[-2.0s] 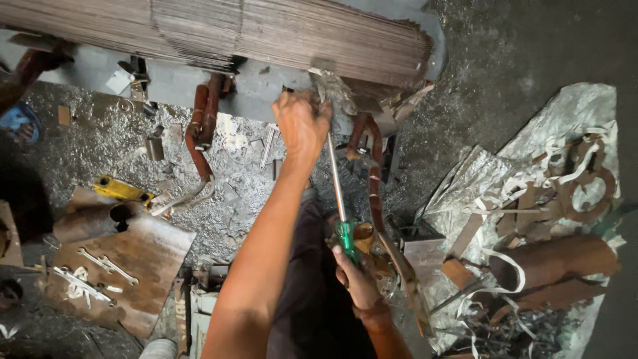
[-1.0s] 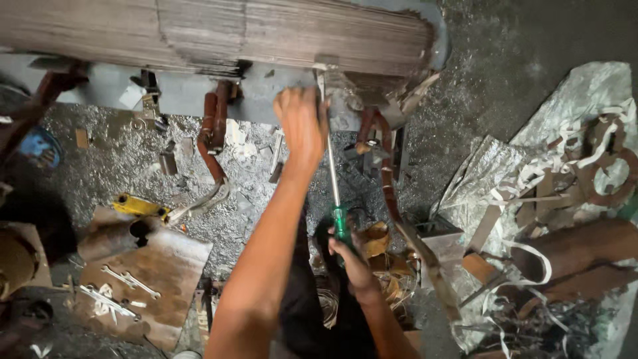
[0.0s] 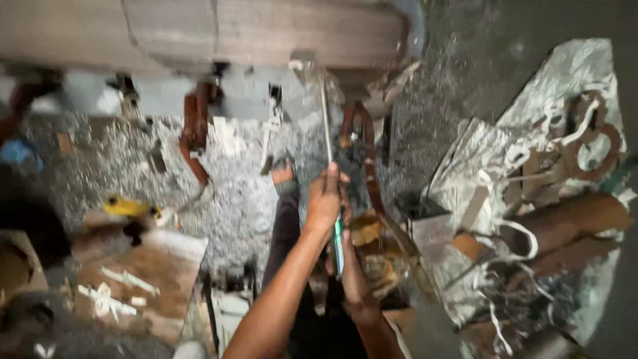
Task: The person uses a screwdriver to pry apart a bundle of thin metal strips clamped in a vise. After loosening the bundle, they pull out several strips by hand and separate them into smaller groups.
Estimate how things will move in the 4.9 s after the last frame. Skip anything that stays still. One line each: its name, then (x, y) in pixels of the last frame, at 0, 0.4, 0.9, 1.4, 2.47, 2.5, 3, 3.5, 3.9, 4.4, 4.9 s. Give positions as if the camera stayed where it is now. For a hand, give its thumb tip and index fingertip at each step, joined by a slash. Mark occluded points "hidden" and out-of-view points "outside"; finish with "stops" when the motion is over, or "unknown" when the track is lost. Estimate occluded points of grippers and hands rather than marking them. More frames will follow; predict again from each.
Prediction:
long green-handled screwdriver: (331, 165) (341, 164) (338, 168) (326, 147) (346, 148) (348, 148) (342, 151) (334, 149) (332, 148) (328, 143) (328, 155)
left hand: (331, 165)/(344, 181) (342, 163)/(353, 179) (340, 173)/(350, 183) (328, 142)/(336, 155) (296, 60)/(265, 60) (296, 60)/(265, 59) (292, 67)/(259, 65) (285, 64)/(252, 62) (283, 63)/(250, 62) (282, 57)/(248, 56) (280, 58)/(241, 60)
right hand: (346, 232)/(329, 244) (357, 218)/(347, 231) (357, 227)/(344, 236) (347, 199)/(339, 221) (359, 192)/(362, 210) (360, 191)/(362, 209) (352, 188)/(349, 202) (344, 182)/(341, 199) (339, 177)/(336, 193) (320, 175)/(331, 185) (325, 199)/(330, 209)

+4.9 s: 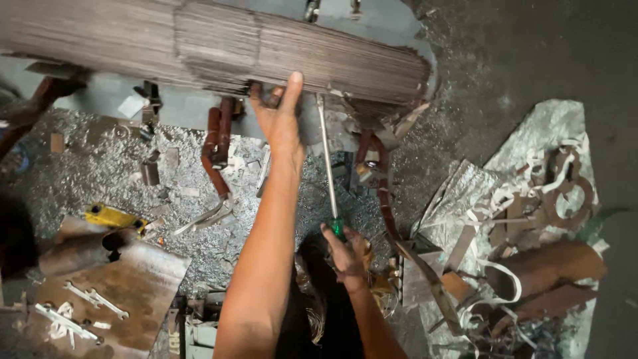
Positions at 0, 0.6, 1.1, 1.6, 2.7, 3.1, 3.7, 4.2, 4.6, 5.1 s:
long green-handled screwdriver: (330, 179) (321, 169) (313, 165) (331, 192) (370, 226) (411, 88) (422, 62) (432, 72) (432, 70) (423, 54)
left hand: (298, 81)/(257, 79) (288, 90)/(253, 83) (282, 84)/(248, 74) (292, 84)/(260, 73) (268, 69)/(241, 61) (280, 71)/(251, 65) (296, 103)/(280, 106) (307, 102)/(282, 106) (304, 107)/(282, 121) (293, 103)/(274, 107)
right hand: (323, 223)/(327, 234) (317, 208)/(323, 211) (304, 196)/(309, 198) (342, 232)/(330, 248) (354, 277)/(354, 269) (388, 156)/(406, 148) (406, 155)/(430, 130) (411, 150)/(433, 124) (414, 154)/(439, 138) (447, 187)/(467, 180)

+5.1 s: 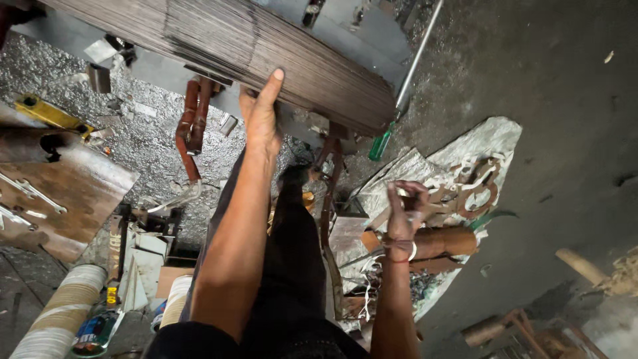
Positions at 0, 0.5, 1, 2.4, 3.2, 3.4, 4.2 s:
left hand: (279, 74)/(258, 62) (281, 77)/(270, 65) (279, 69)/(263, 59) (263, 66)/(251, 58) (267, 66)/(264, 65) (270, 66)/(268, 63) (269, 90)/(257, 75)
right hand: (388, 184)/(405, 183) (351, 119)/(328, 122) (334, 126)/(316, 127) (277, 75)/(265, 64) (280, 77)/(256, 68) (279, 77)/(264, 68) (281, 82)/(270, 76)

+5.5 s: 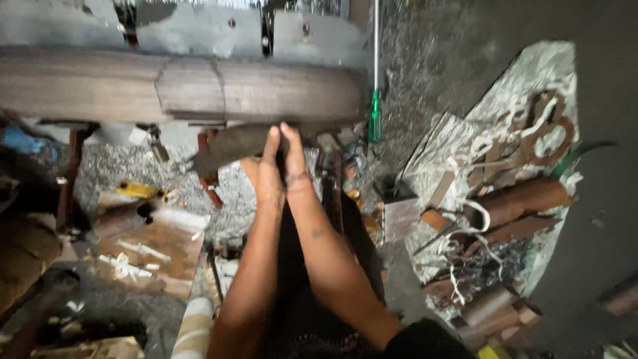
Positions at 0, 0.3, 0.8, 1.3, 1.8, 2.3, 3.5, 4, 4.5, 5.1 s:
bundle of thin metal strips: (274, 138) (266, 137) (277, 132) (267, 129) (303, 124) (295, 127) (355, 178) (478, 237) (537, 285) (563, 314)
left hand: (276, 137)/(253, 128) (262, 182)/(259, 158) (226, 153)/(220, 136) (248, 153)/(237, 142) (302, 137)/(274, 134) (311, 139)/(299, 126) (297, 256)/(288, 244) (428, 280)/(417, 234) (496, 325)/(492, 283) outside/(529, 293)
right hand: (284, 119)/(264, 122) (279, 122)/(261, 120) (273, 117)/(251, 111) (298, 116)/(274, 111) (333, 111)/(304, 110) (341, 109)/(300, 104) (324, 209)/(306, 193) (453, 267)/(454, 254) (512, 321)/(509, 264) (536, 351)/(524, 300)

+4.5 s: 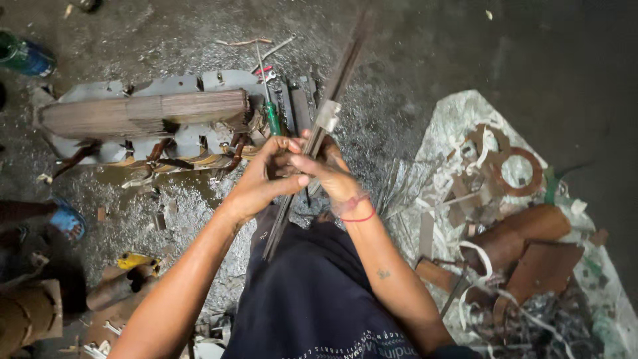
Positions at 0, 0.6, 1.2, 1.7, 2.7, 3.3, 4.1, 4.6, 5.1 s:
bundle of thin metal strips: (317, 138) (313, 132) (324, 141) (318, 149) (390, 158) (385, 157) (368, 144) (352, 159) (369, 168)
left hand: (303, 178)/(298, 152) (300, 192)/(311, 142) (297, 189)/(317, 167) (306, 197)/(320, 166) (192, 130)/(205, 132) (217, 120)/(210, 134) (209, 128)/(208, 129) (206, 126)/(212, 134) (216, 134)/(219, 135)
right hand: (299, 159)/(303, 135) (304, 162)/(305, 144) (304, 163)/(311, 155) (306, 171)/(309, 164) (401, 142)/(392, 136) (405, 142)/(383, 140) (385, 121)/(367, 119) (380, 145)/(354, 136) (383, 164)/(358, 154)

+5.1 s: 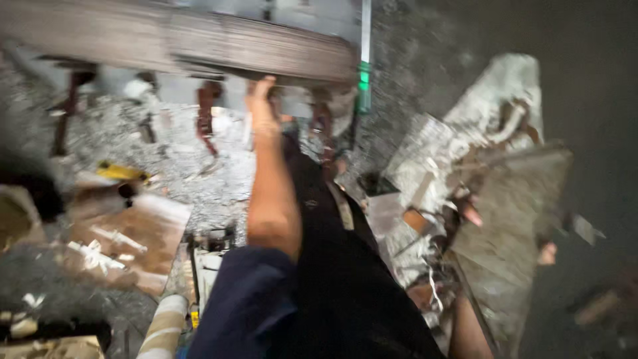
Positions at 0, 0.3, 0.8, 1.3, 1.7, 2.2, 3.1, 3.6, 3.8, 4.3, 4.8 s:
bundle of thin metal strips: (508, 234) (513, 242) (516, 232) (508, 220) (528, 228) (564, 288) (585, 285) (547, 259) (530, 254) (511, 245) (501, 229)
trapezoid metal strip: hidden (281, 84) (266, 94) (289, 133) (350, 152) (558, 263) (577, 272) (540, 250) hidden hidden hidden
left hand: (271, 72)/(267, 67) (269, 62)/(244, 54) (253, 101)/(237, 78) (266, 133)/(267, 120) (300, 181)/(302, 145) (515, 253)/(533, 220) (542, 333)/(554, 264) (517, 308)/(523, 244) (507, 293)/(517, 238) (477, 291)/(495, 235) (460, 270)/(470, 219)
right hand: (534, 243)/(494, 205) (526, 238)/(485, 202) (541, 233)/(495, 194) (549, 228)/(497, 185) (558, 257)/(516, 193) (565, 294)/(547, 211) (557, 295)/(548, 223) (538, 273)/(521, 211) (523, 258)/(510, 206) (499, 254)/(493, 199) (485, 249)/(467, 187)

